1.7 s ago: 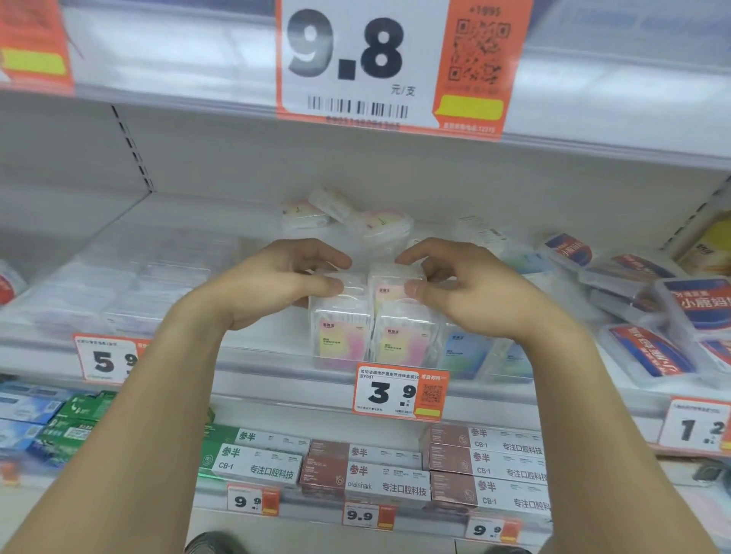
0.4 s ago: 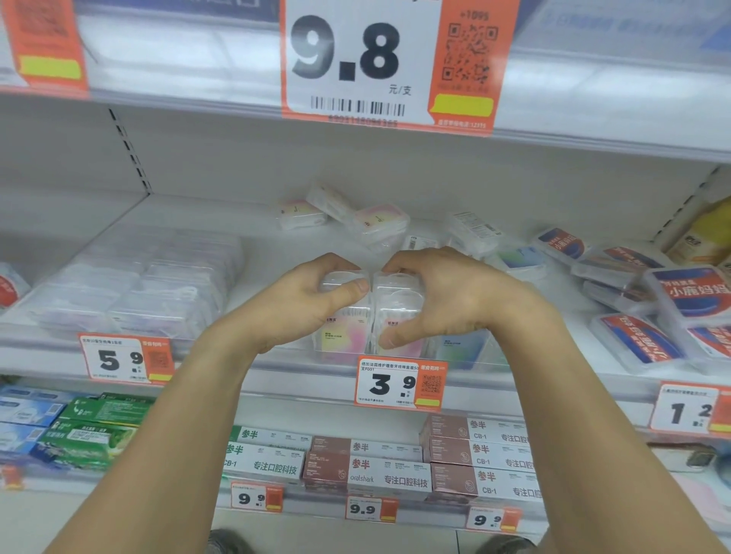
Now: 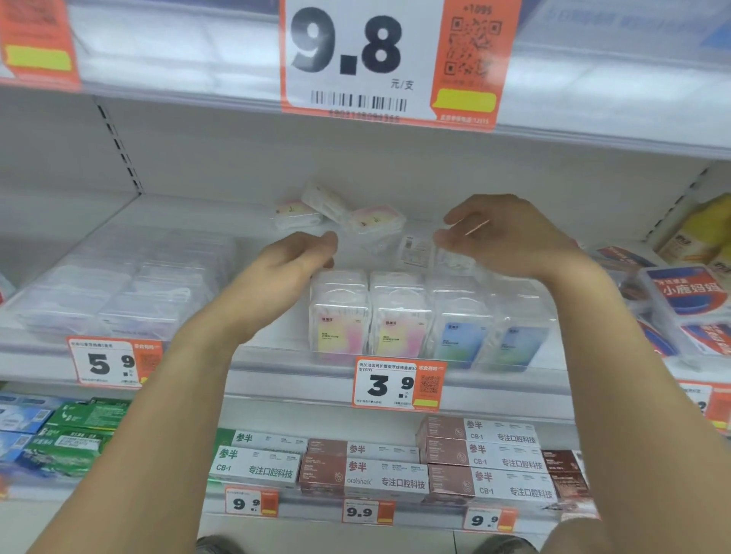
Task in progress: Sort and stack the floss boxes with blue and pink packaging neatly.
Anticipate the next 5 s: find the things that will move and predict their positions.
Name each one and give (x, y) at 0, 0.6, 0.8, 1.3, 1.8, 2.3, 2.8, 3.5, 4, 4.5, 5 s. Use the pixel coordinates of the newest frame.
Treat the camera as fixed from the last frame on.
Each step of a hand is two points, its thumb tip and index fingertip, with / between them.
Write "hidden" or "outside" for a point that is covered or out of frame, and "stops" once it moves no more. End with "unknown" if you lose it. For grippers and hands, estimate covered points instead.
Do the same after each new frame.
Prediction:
pink floss box: (376, 220) (376, 220) (376, 220) (372, 227) (359, 182) (324, 209) (351, 196) (399, 259) (399, 270) (400, 267) hidden
blue floss box: (415, 251) (417, 248) (415, 228) (424, 224) (447, 180) (388, 197) (466, 191) (458, 265) (450, 278) stops
blue floss box: (472, 229) (472, 229) (472, 229) (472, 229) (472, 229) (472, 229) (472, 229) (472, 229) (472, 229) (477, 232) (511, 203)
left hand: (337, 231)/(343, 252) (329, 203)/(314, 223) (357, 188)/(336, 211) (384, 209)/(353, 225) (359, 152)/(351, 154) (339, 156)/(341, 172) (371, 161)/(342, 141) (419, 249)/(411, 245) (424, 263)/(407, 272) (441, 235)/(422, 239) (515, 226)/(508, 160)
right hand: (432, 233)/(441, 225) (403, 265)/(418, 239) (414, 238)/(430, 214) (417, 240)/(437, 225) (439, 184)/(453, 170) (420, 246)/(407, 175) (454, 198)/(502, 148) (463, 267)/(465, 243) (444, 260)/(445, 271) (474, 240)/(487, 219) (530, 177)/(531, 195)

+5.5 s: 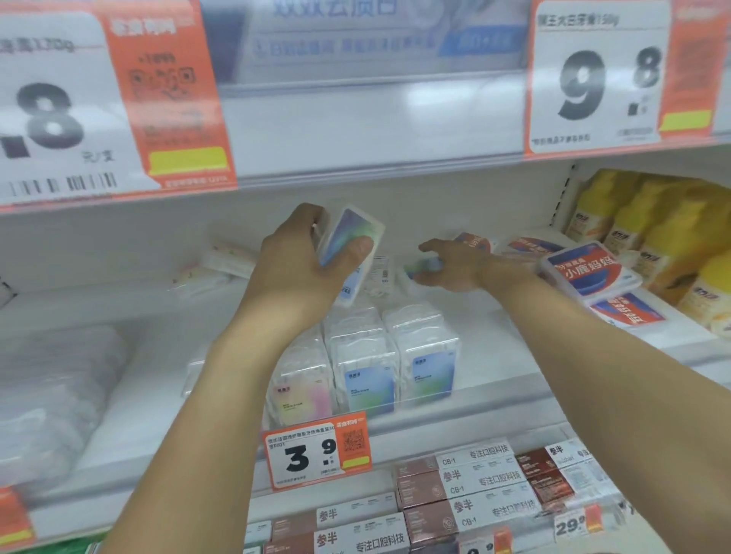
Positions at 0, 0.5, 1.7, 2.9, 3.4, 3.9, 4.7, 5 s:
blue floss box: (348, 254) (312, 257) (342, 279) (345, 294) stops
blue floss box: (424, 271) (451, 228) (410, 278) (405, 300) stops
blue floss box: (382, 275) (382, 275) (382, 275) (382, 275) (373, 265) (343, 260) (361, 240) (405, 215)
left hand: (365, 234)/(335, 232) (320, 214)/(308, 227) (363, 270)/(337, 261) (360, 283)/(347, 282) (355, 282)/(341, 266) (318, 221)/(329, 233) (357, 248)/(332, 226) (388, 243)/(359, 238)
right hand: (411, 278)/(422, 244) (441, 205)/(457, 215) (422, 266)/(416, 240) (416, 260)/(401, 288) (361, 288)/(372, 250) (319, 304)/(329, 254) (379, 202)/(364, 191) (429, 211)/(433, 191)

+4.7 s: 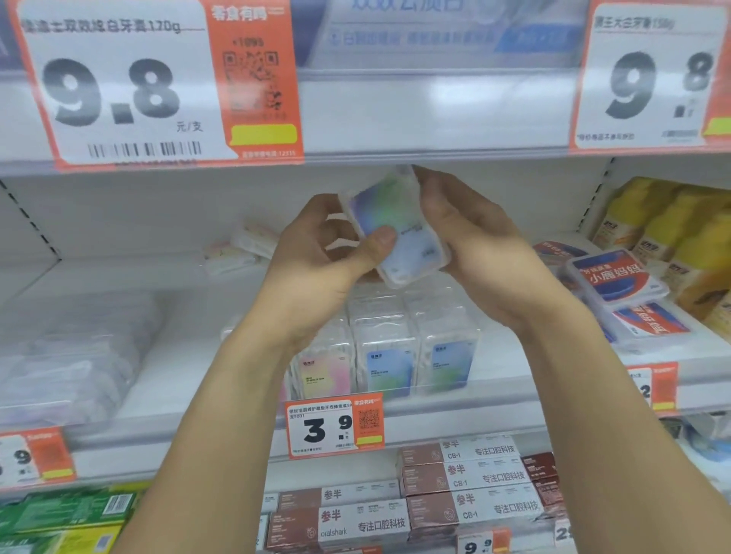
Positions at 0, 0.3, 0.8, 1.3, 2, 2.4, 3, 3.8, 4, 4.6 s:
blue floss box: (394, 226) (438, 206) (431, 259) (424, 278) (409, 273) stops
pink floss box: hidden hidden (308, 261) (308, 261) (308, 261) (311, 258) (290, 217) (257, 282) (262, 304) (268, 303)
pink floss box: (257, 239) (257, 239) (257, 239) (257, 239) (257, 239) (257, 239) (202, 220) (161, 228) (187, 229) (222, 258)
left hand: (390, 233)/(365, 212) (419, 232)/(390, 226) (410, 288)/(387, 258) (411, 286)/(388, 256) (242, 252)/(227, 235) (247, 220)/(228, 195) (190, 206)/(177, 198) (157, 194)/(150, 174) (179, 197)/(174, 178) (228, 228)/(224, 224)
right hand: (415, 190)/(399, 180) (462, 203)/(465, 185) (427, 247)/(424, 231) (420, 271)/(410, 272) (291, 247)/(305, 235) (290, 287)/(312, 268) (281, 218)/(285, 213) (254, 282)/(256, 259) (260, 299)/(263, 288) (282, 304)/(276, 305)

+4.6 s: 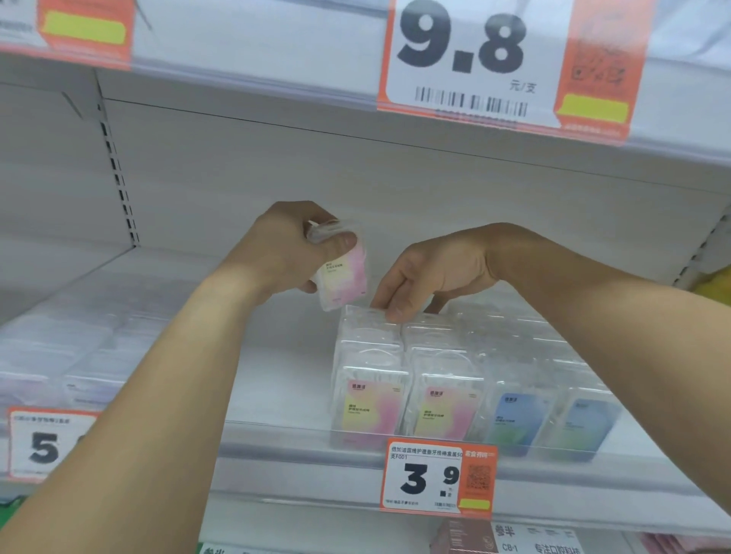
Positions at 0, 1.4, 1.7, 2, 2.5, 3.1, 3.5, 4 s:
pink floss box: (339, 265) (266, 263) (254, 237) (305, 243) (361, 302) (366, 305) (373, 307) hidden
pink floss box: hidden (298, 260) (288, 233) (306, 205) (411, 278) (429, 309) stops
left hand: (355, 236)/(343, 232) (281, 265)/(271, 258) (270, 222)/(257, 227) (299, 211)/(271, 208) (399, 309)/(380, 306) (395, 305)/(380, 302) (398, 277)/(388, 288) (436, 308)/(407, 310)
right hand: (391, 324)/(376, 326) (304, 286)/(288, 245) (277, 272)/(293, 238) (307, 228)/(308, 182) (415, 287)/(408, 258) (416, 313)/(408, 309) (471, 218)/(455, 269) (544, 326)/(528, 309)

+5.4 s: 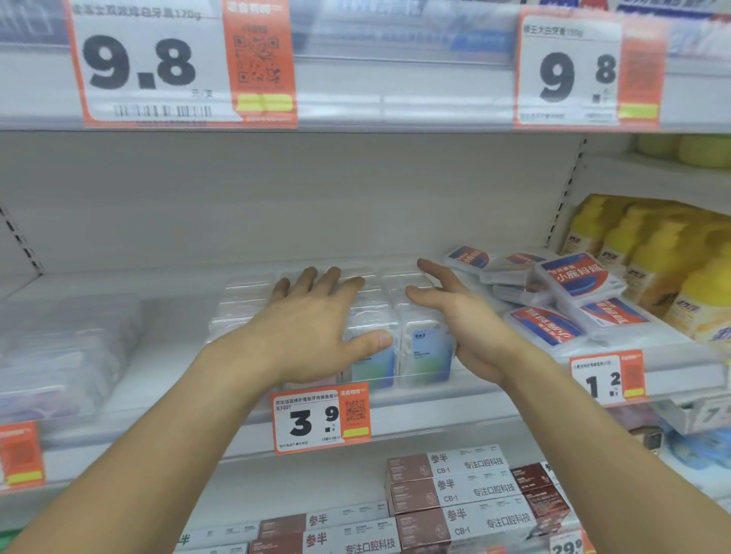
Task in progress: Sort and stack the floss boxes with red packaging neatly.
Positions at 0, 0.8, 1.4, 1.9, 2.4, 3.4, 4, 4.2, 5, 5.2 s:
red and blue floss box: (546, 327) (546, 327) (540, 312) (543, 319) (555, 327) (525, 337) (555, 336) (582, 336) (624, 340) (624, 340)
red and blue floss box: (577, 276) (583, 275) (577, 273) (622, 277) (611, 295) (608, 300) (601, 310) (642, 284) (620, 316) (610, 308)
red and blue floss box: hidden hidden hidden hidden hidden (535, 276) (543, 292) (567, 291) (553, 296) (548, 290)
left hand: (386, 334)/(363, 272) (577, 322)/(556, 298) (564, 337)/(541, 267) (539, 302)/(545, 287) (589, 344)/(564, 290) (514, 289)/(513, 270) (563, 333)/(529, 284) (574, 341)/(556, 280) (562, 317)/(543, 280) (550, 298)/(539, 270)
right hand: (402, 291)/(410, 260) (570, 301)/(609, 266) (566, 295)/(579, 256) (640, 268)/(650, 262) (607, 313)/(626, 280) (641, 287)/(646, 289) (591, 321)/(604, 290) (618, 287)/(646, 271) (608, 304)/(596, 298) (605, 296)/(604, 282)

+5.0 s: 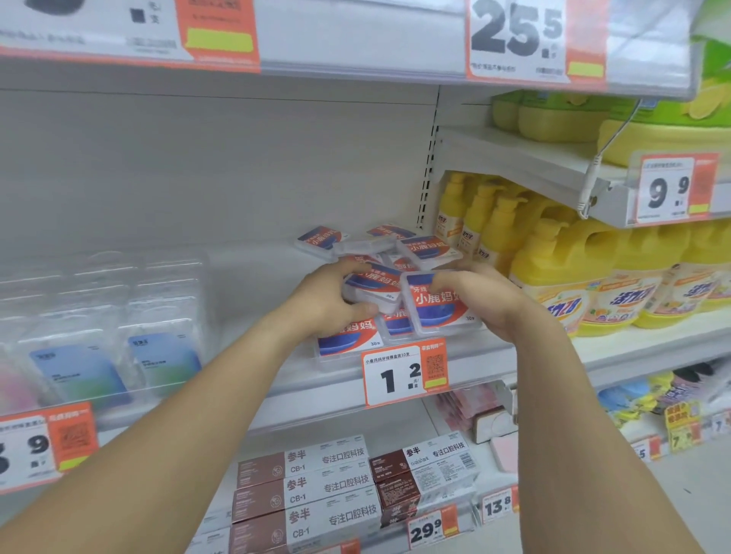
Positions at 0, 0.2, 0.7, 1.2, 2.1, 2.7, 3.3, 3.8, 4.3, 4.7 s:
red and blue floss box: (440, 300) (432, 293) (415, 277) (411, 302) (424, 307) stops
red and blue floss box: (373, 282) (362, 276) (323, 309) (332, 311) (365, 319) stops
red and blue floss box: (428, 249) (428, 249) (428, 249) (428, 249) (428, 249) (429, 251) (437, 235) (444, 235) (433, 279) (431, 276)
red and blue floss box: (364, 244) (364, 244) (364, 244) (364, 244) (364, 244) (364, 244) (382, 241) (356, 229) (367, 265) (365, 293)
left hand: (376, 305)/(369, 264) (359, 285)/(356, 254) (335, 336)/(309, 304) (334, 301)/(315, 280) (378, 309)/(353, 318) (371, 253)/(344, 253) (383, 259)/(368, 237) (338, 180)/(346, 191) (365, 271)/(373, 248) (379, 317)/(348, 291)
right hand: (424, 288)/(421, 281) (421, 280)/(429, 264) (412, 255)/(426, 242) (398, 286)/(406, 272) (401, 301)/(414, 289) (444, 246)/(456, 247) (429, 236)/(457, 207) (449, 226)/(461, 216) (437, 261)/(449, 249) (434, 277)/(454, 262)

